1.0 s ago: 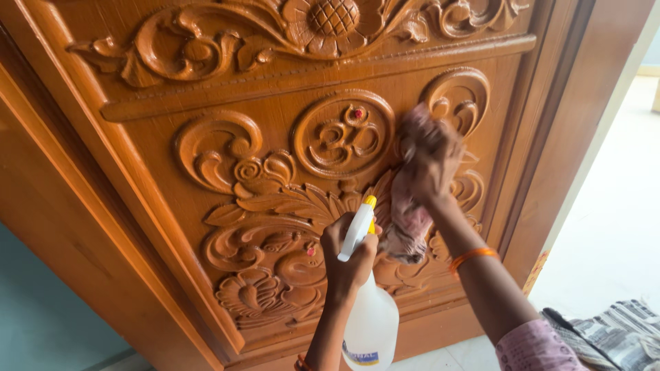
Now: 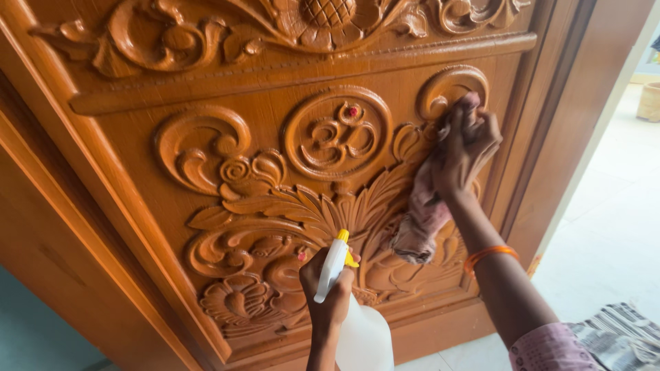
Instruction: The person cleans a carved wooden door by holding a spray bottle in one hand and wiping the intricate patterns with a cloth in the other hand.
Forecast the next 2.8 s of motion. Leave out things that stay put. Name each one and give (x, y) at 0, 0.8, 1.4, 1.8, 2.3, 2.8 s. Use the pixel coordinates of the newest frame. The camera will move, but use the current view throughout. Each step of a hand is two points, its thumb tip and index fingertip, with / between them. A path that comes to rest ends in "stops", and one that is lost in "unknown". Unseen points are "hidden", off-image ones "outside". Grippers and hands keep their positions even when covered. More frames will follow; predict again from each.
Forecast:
white spray bottle with yellow nozzle: (357, 322) (394, 282) (406, 249) (406, 269) (400, 267) (385, 278)
pink cleaning cloth: (427, 196) (425, 209) (436, 197) (444, 191) (433, 178) (429, 187)
left hand: (345, 269)/(352, 251) (403, 209)/(403, 213) (431, 164)/(424, 165) (428, 183)/(428, 181) (398, 195)/(404, 183) (378, 208)/(388, 199)
right hand: (450, 145)/(459, 111) (444, 156)/(464, 122) (435, 157)/(454, 133) (454, 130)/(466, 103) (459, 110)/(470, 77) (434, 132)/(428, 113)

